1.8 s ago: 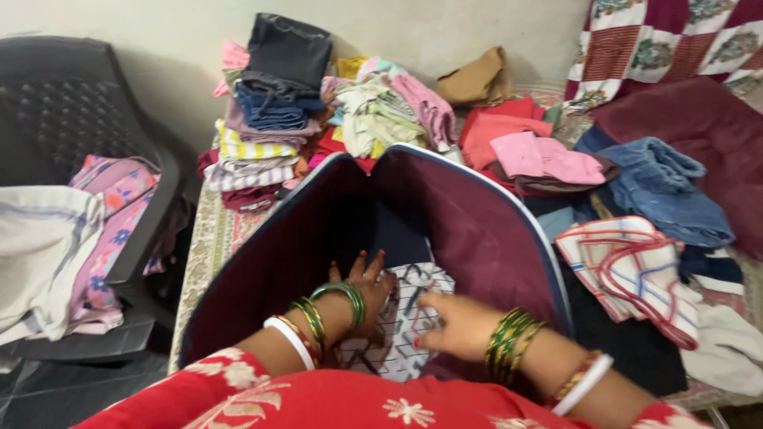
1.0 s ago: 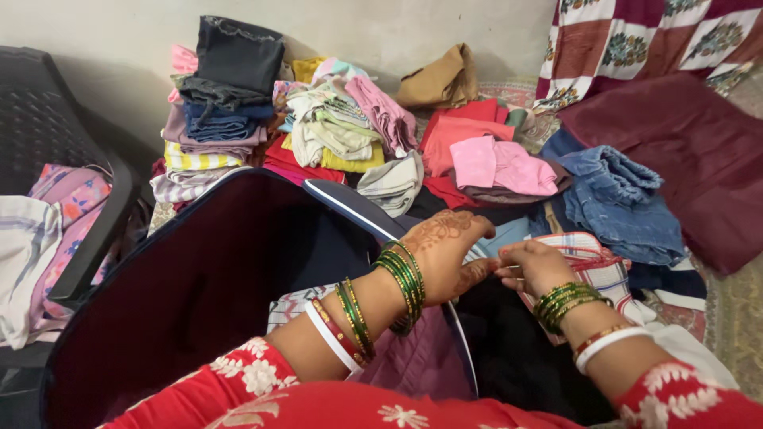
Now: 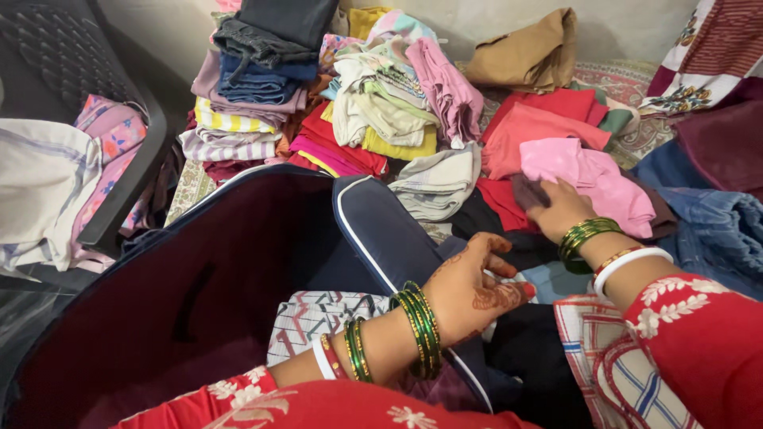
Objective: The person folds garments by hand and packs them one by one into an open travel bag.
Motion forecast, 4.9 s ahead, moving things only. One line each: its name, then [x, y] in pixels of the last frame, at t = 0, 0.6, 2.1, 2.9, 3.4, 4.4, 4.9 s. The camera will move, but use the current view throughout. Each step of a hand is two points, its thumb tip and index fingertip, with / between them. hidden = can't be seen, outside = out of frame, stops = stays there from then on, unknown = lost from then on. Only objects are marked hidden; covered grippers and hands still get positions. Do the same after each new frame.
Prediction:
pink printed shirt: [590, 181] [607, 173] [522, 271] [508, 354] [470, 338] [338, 328] [364, 340]
dark brown folded garment: [534, 193] [586, 223] [582, 268] stops
left hand: [532, 293]/[506, 246] [505, 251]/[501, 240] [433, 164]/[462, 173] [315, 230]/[347, 223] [248, 216]/[302, 206] [312, 228]/[357, 243] [333, 328]/[367, 258]
right hand: [529, 212]/[543, 179] [679, 218]/[676, 212] [717, 292]/[607, 266] [692, 247]/[593, 213] [709, 248]/[617, 245] [351, 346]/[391, 281] [436, 280]/[415, 271]

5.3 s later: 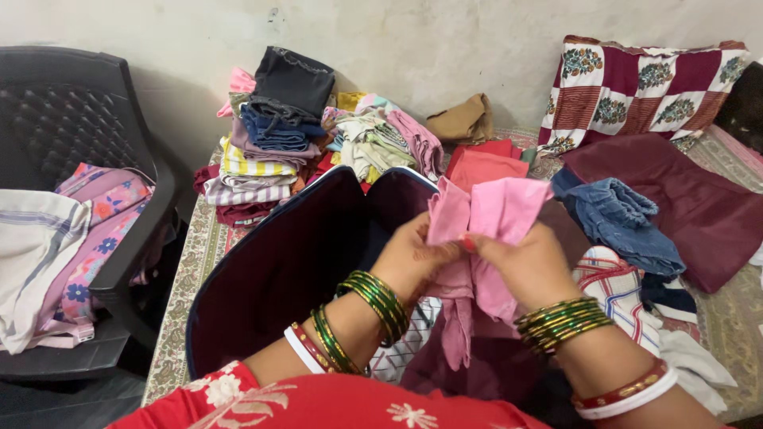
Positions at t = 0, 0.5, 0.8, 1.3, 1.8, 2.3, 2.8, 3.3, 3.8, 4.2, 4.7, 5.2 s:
pink printed shirt: [486, 250] [630, 267] [669, 278] [699, 287] [692, 260] [676, 217] [747, 186] [745, 194] [685, 227] [721, 273] [676, 265] [673, 252]
left hand: [468, 241]/[470, 214] [510, 152]/[515, 143] [467, 181]/[459, 173] [739, 259]/[737, 221] [705, 193]/[720, 180] [672, 99]/[683, 107] [747, 19]/[754, 14] outside [693, 86]/[690, 87] [744, 216]/[715, 176] [634, 161]/[636, 151] [609, 132]/[615, 138]
right hand: [476, 240]/[477, 238] outside outside outside [756, 202]/[752, 173] outside outside outside outside outside/[733, 185] [737, 188]/[753, 205] outside

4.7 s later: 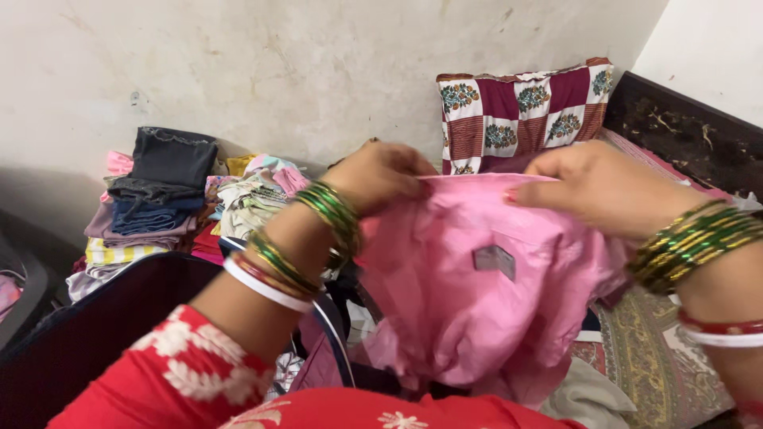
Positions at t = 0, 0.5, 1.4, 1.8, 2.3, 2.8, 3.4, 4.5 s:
pink printed shirt: [483, 280] [466, 271] [458, 277] [457, 272] [453, 277] [456, 294] [478, 290] [478, 272]
left hand: [423, 185]/[429, 173] [367, 167]/[381, 171] [323, 180]/[331, 182] [347, 209]/[349, 185] [327, 192]/[313, 184] [359, 228]/[352, 219] [365, 260]/[412, 246] [441, 160]/[399, 143]
right hand: [512, 195]/[534, 208] [585, 168]/[580, 168] [593, 194]/[603, 191] [570, 213]/[564, 183] [588, 191]/[590, 199] [550, 195]/[537, 198] [576, 184]/[561, 185] [564, 198]/[557, 205]

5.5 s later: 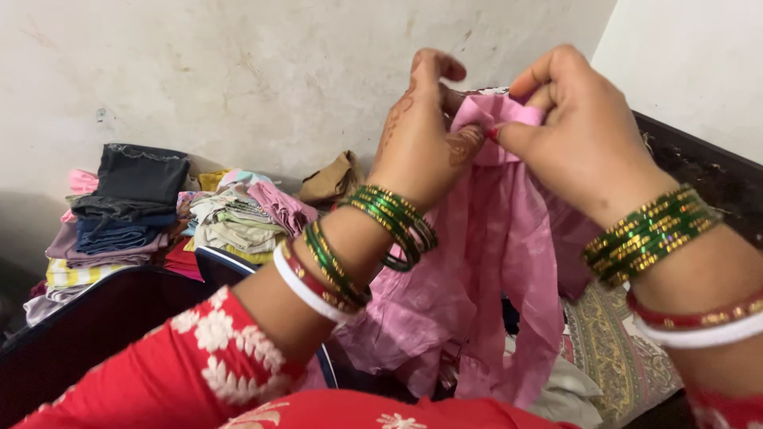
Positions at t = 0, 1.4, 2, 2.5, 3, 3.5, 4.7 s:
pink printed shirt: [483, 262] [475, 264] [466, 242] [498, 239] [517, 222] [518, 215] [466, 177]
left hand: [482, 123]/[460, 69] [487, 147]/[473, 91] [478, 106]/[491, 57] [425, 175]/[423, 155] [480, 245]/[480, 231] [534, 287]/[515, 249] [264, 136]/[269, 142]
right hand: [505, 129]/[527, 96] [541, 133]/[517, 91] [510, 141]/[510, 79] [575, 109]/[565, 93] [563, 80]/[559, 61] [567, 84]/[567, 61] [638, 118]/[632, 112]

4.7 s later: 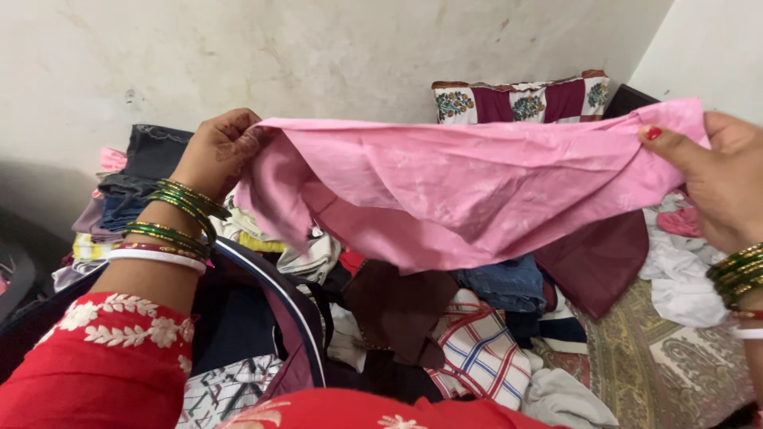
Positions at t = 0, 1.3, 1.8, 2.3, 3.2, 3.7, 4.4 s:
pink printed shirt: [465, 185] [506, 218] [531, 237] [498, 167] [497, 197] [469, 142] [416, 277]
left hand: [265, 132]/[270, 138] [311, 212]/[308, 207] [295, 243]/[300, 227] [172, 105]/[165, 98] [262, 156]/[264, 157] [204, 99]/[219, 85] [229, 237]/[226, 229]
right hand: [655, 131]/[649, 124] [713, 114]/[717, 107] [676, 121]/[680, 119] [606, 161]/[617, 162] [589, 131]/[595, 130] [571, 134]/[575, 127] [503, 306]/[499, 297]

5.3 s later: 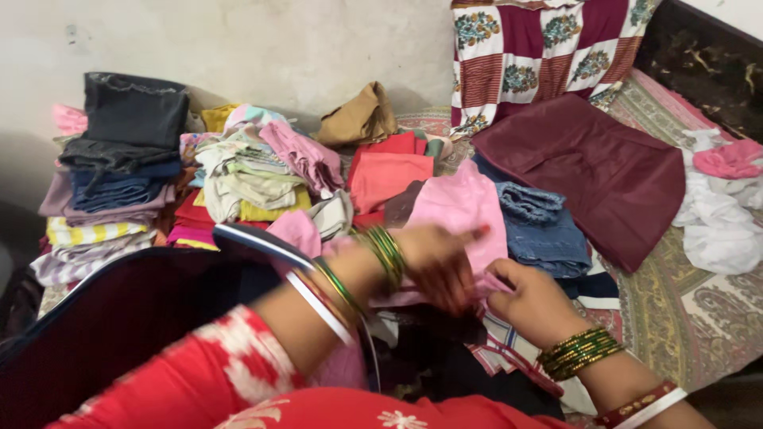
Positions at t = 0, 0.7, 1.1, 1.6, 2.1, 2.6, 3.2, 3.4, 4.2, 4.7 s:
pink printed shirt: [447, 220] [438, 277] [428, 286] [409, 273] [410, 275] [403, 283] [407, 93] [440, 115] [440, 272] [456, 267]
blue elastic-waist jeans: [525, 200] [525, 200] [525, 200] [512, 191] [527, 183] [541, 175] stops
left hand: [466, 227]/[459, 275] [454, 335]/[457, 340] [429, 354]/[437, 355] [396, 357]/[404, 358] [387, 361]/[390, 348] [381, 357]/[383, 357] [334, 136]/[334, 113] [340, 163]/[334, 143] [368, 349]/[348, 327] [406, 272]/[393, 251]
right hand: [489, 301]/[487, 283] [483, 355]/[479, 348] [536, 266]/[547, 240] [515, 227]/[520, 180] unknown

